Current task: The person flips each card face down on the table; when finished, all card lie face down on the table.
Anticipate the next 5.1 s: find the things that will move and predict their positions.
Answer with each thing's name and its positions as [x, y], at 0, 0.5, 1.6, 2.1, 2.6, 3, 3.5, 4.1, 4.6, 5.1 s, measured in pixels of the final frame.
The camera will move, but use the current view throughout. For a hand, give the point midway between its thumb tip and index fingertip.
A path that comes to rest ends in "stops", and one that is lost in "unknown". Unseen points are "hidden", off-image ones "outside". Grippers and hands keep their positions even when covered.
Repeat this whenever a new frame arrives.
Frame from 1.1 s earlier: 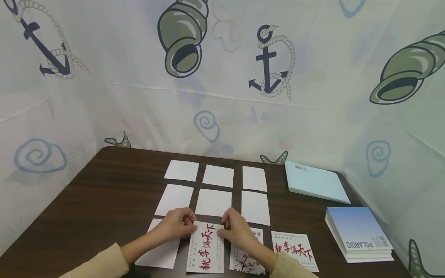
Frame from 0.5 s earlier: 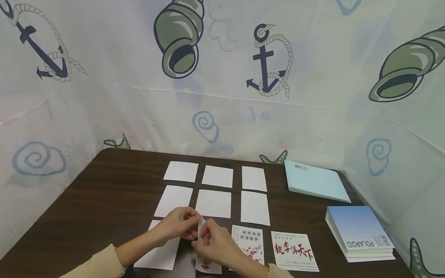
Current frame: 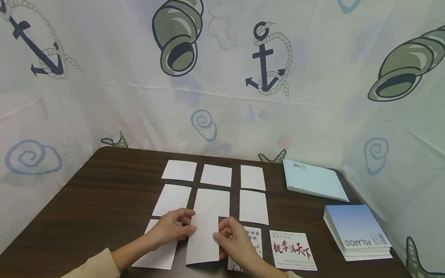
tall card with red calligraphy and white back: [204, 238] [201, 247] stops
left hand: [191, 222] [188, 227] [187, 229] [217, 225] [231, 224] [230, 224] [239, 220] [230, 222] [228, 229] [227, 230]
right hand: [209, 231] [210, 245] [249, 232] [251, 232] [251, 231] [236, 241] [241, 236] [255, 239] [251, 246] [282, 231]

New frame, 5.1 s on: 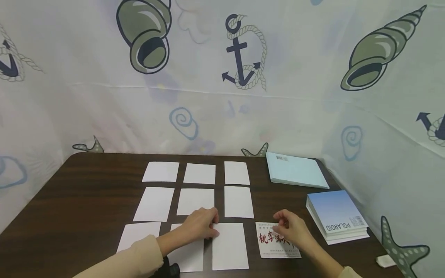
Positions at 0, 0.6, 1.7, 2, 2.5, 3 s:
square card with red calligraphy and white back: [277, 240] [278, 238] [280, 235] [280, 232] [280, 226] [277, 239]
left hand: [212, 229] [217, 222] [259, 219] [263, 215] [260, 217] [257, 224]
right hand: [267, 224] [282, 230] [265, 236] [267, 235] [287, 223] [288, 241]

